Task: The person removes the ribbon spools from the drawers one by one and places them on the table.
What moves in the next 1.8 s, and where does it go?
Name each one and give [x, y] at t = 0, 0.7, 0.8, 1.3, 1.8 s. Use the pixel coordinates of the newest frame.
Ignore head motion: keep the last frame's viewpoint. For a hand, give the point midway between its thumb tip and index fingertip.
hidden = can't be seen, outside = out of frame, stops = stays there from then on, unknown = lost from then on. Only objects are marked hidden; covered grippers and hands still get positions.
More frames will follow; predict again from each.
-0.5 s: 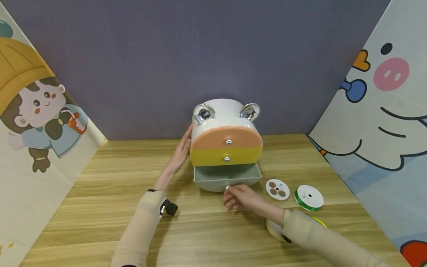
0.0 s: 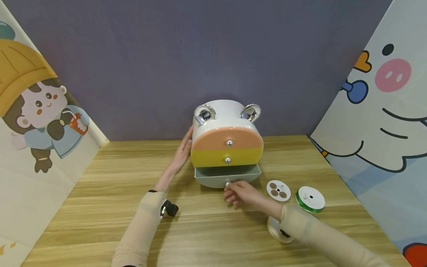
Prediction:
right hand: [228, 189] [227, 184] [227, 183] [227, 181] [226, 179]

